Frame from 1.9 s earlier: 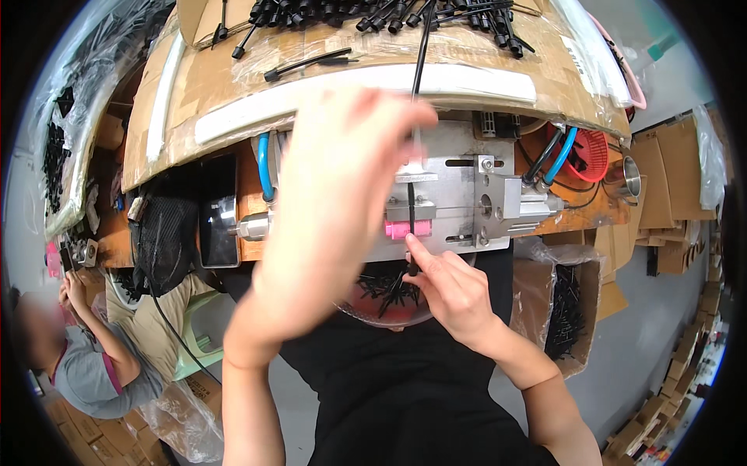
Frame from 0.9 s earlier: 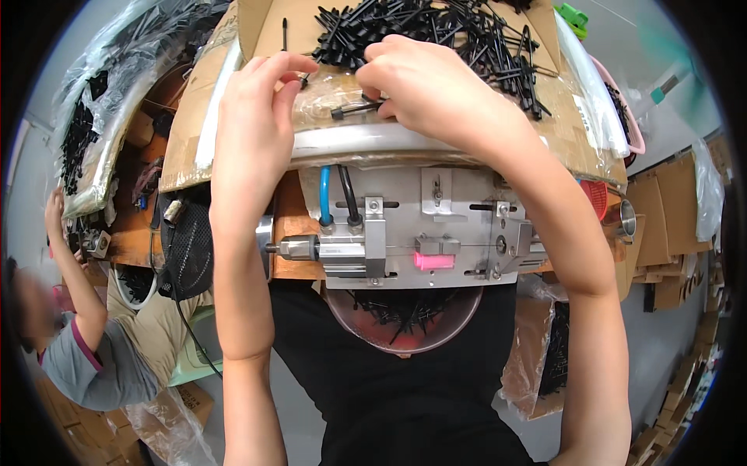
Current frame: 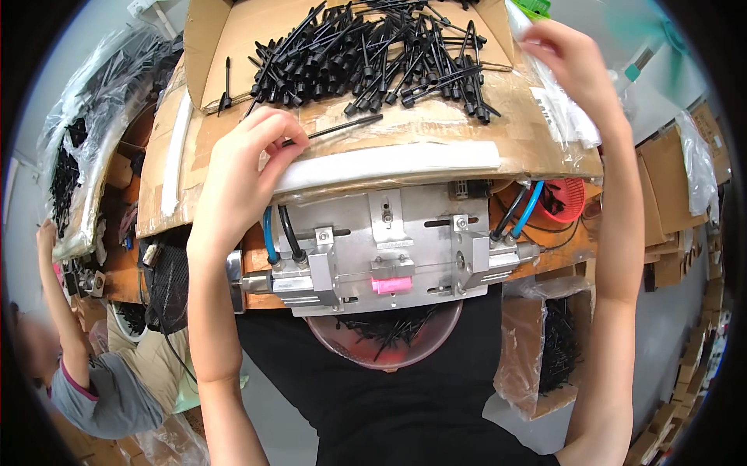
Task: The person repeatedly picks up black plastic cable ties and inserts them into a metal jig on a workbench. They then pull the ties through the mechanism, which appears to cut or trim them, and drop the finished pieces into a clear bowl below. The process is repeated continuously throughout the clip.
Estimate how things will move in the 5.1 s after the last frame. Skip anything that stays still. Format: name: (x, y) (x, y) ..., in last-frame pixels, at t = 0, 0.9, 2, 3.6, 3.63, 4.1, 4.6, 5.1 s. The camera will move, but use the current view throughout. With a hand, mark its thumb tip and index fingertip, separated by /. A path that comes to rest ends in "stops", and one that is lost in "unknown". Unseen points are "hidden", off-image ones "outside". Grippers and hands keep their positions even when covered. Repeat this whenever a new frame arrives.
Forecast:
black plastic tie: (333, 128) (389, 274) hidden hidden hidden hidden hidden hidden
black plastic tie: hidden (525, 72) (402, 275) hidden hidden hidden hidden hidden
black plastic tie: hidden hidden hidden (427, 279) (420, 282) (393, 282) hidden hidden
black plastic tie: hidden hidden hidden hidden hidden (322, 93) (394, 276) (371, 236)
black plastic tie: hidden hidden hidden hidden hidden hidden (474, 111) (440, 173)
left hand: (294, 152)/(298, 141) (390, 334)/(386, 291) (355, 284)/(361, 220) (387, 206)/(387, 161) (382, 184)/(380, 145) (300, 110)/(313, 88) (387, 329)/(395, 285) (350, 288)/(353, 274)
right hand: (520, 47)/(523, 35) (546, 56)/(498, 38) (404, 328)/(398, 286) (418, 326)/(424, 290) (412, 327)/(417, 291) (406, 307)/(402, 263) (455, 87)/(446, 66) (397, 198)/(401, 186)

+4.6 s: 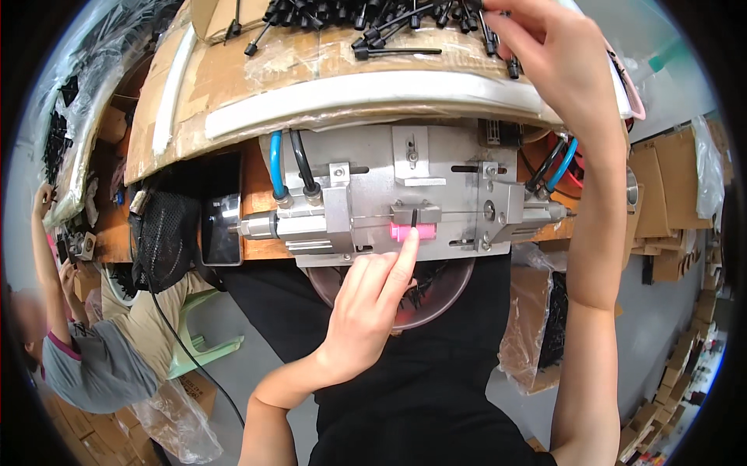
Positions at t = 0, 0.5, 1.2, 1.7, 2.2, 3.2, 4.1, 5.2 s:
black plastic tie: (413, 223) (395, 170) hidden hidden hidden hidden hidden hidden
black plastic tie: (511, 52) (487, 99) hidden hidden hidden hidden hidden hidden
black plastic tie: (397, 51) (384, 48) (366, 45) (415, 214) (420, 198) hidden hidden hidden
black plastic tie: hidden hidden (483, 62) (609, 17) (440, 280) (421, 230) (421, 232) hidden
black plastic tie: hidden hidden hidden hidden hidden (383, 112) (454, 313) hidden
left hand: (401, 284)/(416, 231) (367, 231)/(375, 211) (325, 67)/(334, 42) (416, 281)/(416, 230) (411, 246)/(431, 186) (352, 193)/(363, 149) (451, 296)/(465, 283) (468, 250)/(484, 216)
right hand: (494, 26)/(484, 5) (435, 122)/(443, 108) (565, 44)/(561, 27) (618, 26)/(590, 2) (448, 282)/(458, 246) (414, 289)/(412, 273) (463, 369)/(468, 359) (565, 174)/(571, 167)

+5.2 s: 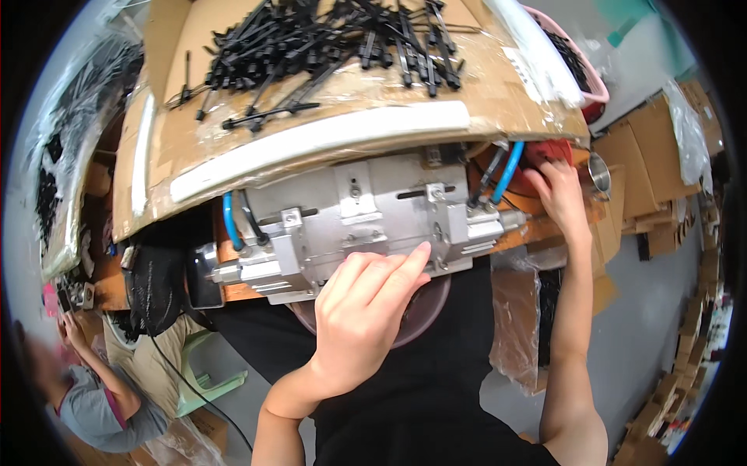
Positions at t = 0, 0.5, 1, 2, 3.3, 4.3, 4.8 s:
black plastic tie: (271, 114) (290, 112) (272, 102) (265, 115) (368, 243) (420, 309) (370, 245)
black plastic tie: hidden hidden hidden (487, 86) outside (390, 240) (496, 213)
left hand: (417, 276)/(422, 243) (251, 126)/(260, 106) (235, 127)/(234, 110) (224, 144)/(227, 131) (374, 300)/(371, 257) (409, 355)/(418, 326) (375, 302)/(372, 259)
right hand: (529, 175)/(535, 166) (524, 156)/(526, 145) outside (498, 86)/(494, 75) (636, 31)/outside (414, 276)/(410, 275) (472, 276)/(484, 247)

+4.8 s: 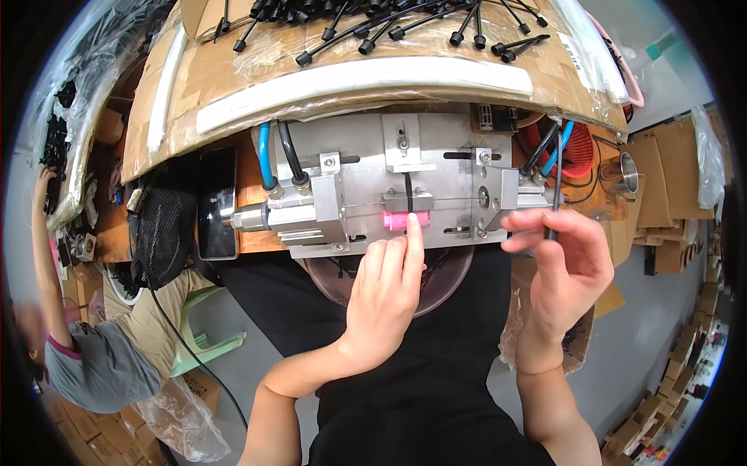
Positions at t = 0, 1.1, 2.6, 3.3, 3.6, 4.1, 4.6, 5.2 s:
black plastic tie: (337, 41) (315, 50) hidden hidden hidden hidden hidden hidden
black plastic tie: hidden hidden (361, 25) (411, 201) (407, 231) hidden hidden hidden
black plastic tie: hidden (513, 47) (513, 47) (558, 41) (435, 221) (411, 212) hidden hidden
black plastic tie: hidden hidden hidden (306, 53) (310, 49) (346, 121) (416, 204) hidden
black plastic tie: hidden hidden hidden (475, 23) (475, 23) (475, 23) (475, 20) (407, 214)
black plastic tie: hidden hidden hidden (383, 24) (383, 24) (383, 24) (383, 24) (366, 25)
left hand: (405, 265)/(411, 217) (262, 96)/(280, 79) (352, 33)/(380, 13) (397, 268)/(412, 213) (260, 52)/(272, 41) (324, 225)/(334, 150) (402, 268)/(419, 216) (345, 54)/(356, 44)
right hand: (525, 243)/(543, 213) (591, 37)/(592, 26) (399, 270)/(408, 222) (552, 87)/(549, 39) (417, 282)/(429, 244) (436, 199)/(438, 159) outside (400, 268)/(406, 225)

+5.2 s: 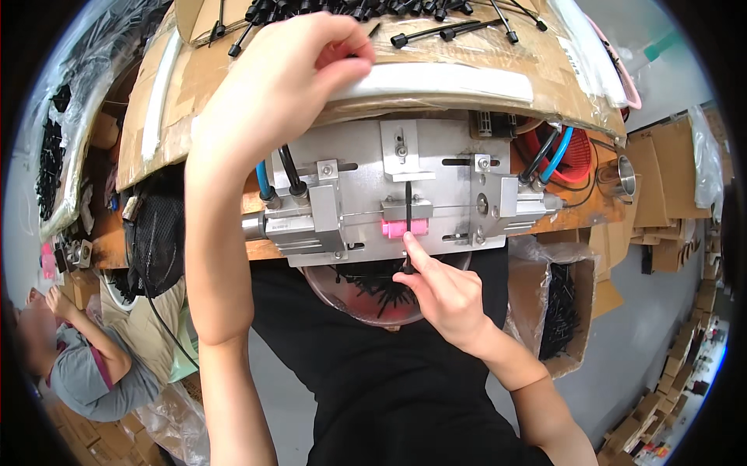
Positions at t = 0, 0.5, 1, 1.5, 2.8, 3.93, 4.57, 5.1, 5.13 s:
black plastic tie: (371, 34) (412, 219) hidden hidden hidden hidden hidden hidden hidden
black plastic tie: (472, 28) (447, 25) (424, 221) (416, 220) hidden hidden hidden hidden hidden
black plastic tie: hidden hidden (365, 9) (320, 18) (269, 107) hidden hidden hidden hidden
black plastic tie: (434, 31) (434, 31) (434, 31) (434, 31) (413, 219) hidden hidden hidden hidden
black plastic tie: hidden hidden hidden hidden hidden hidden (448, 56) (438, 71) (422, 66)
left hand: (350, 62)/(361, 52) (405, 279)/(414, 234) (380, 19)/outside (321, 33)/(333, 8) (300, 175)/(303, 142) (430, 116)/(458, 85) (351, 3)/outside (438, 72)/(430, 51) (430, 77)/(422, 55)
right hand: (400, 274)/(407, 232) (452, 28)/(455, 15) (413, 273)/(426, 229) (414, 283)/(411, 234) (413, 275)/(414, 223) (603, 17)/(603, 19) (461, 9)/(474, 18) (502, 31)/(505, 22) (501, 35)/(504, 27)

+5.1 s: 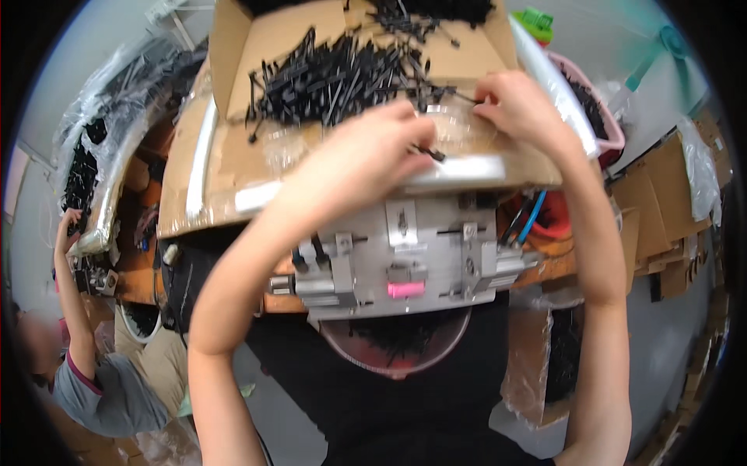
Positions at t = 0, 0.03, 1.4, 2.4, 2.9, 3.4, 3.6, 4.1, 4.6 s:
black plastic tie: (427, 151) (413, 149) (412, 268) hidden hidden hidden hidden hidden hidden
black plastic tie: (419, 141) (419, 141) (419, 141) (407, 273) (407, 301) hidden hidden hidden hidden
black plastic tie: (465, 98) (464, 98) (560, 204) hidden hidden hidden hidden hidden hidden
black plastic tie: hidden hidden (406, 121) (422, 115) (428, 323) (412, 285) (403, 288) hidden hidden
black plastic tie: hidden hidden hidden hidden hidden (345, 146) (339, 151) (355, 244) (412, 271)
black plastic tie: hidden hidden hidden hidden hidden (376, 134) (376, 134) (506, 101) (551, 202)
left hand: (424, 158)/(417, 139) (418, 164)/(411, 144) (399, 331)/(412, 285) (404, 328)/(409, 290) (361, 223)/(378, 191) (334, 154)/(341, 140) (320, 191)/(327, 170) (367, 316)/(359, 256) (399, 331)/(414, 281)
right hand: (482, 102)/(484, 93) (481, 107)/(484, 98) (539, 273)/(552, 243) (444, 110)/(441, 102) (449, 326)/(446, 298) (410, 327)/(408, 285) (447, 204)/(443, 186) (530, 123)/(515, 109) (552, 255)/(565, 233)

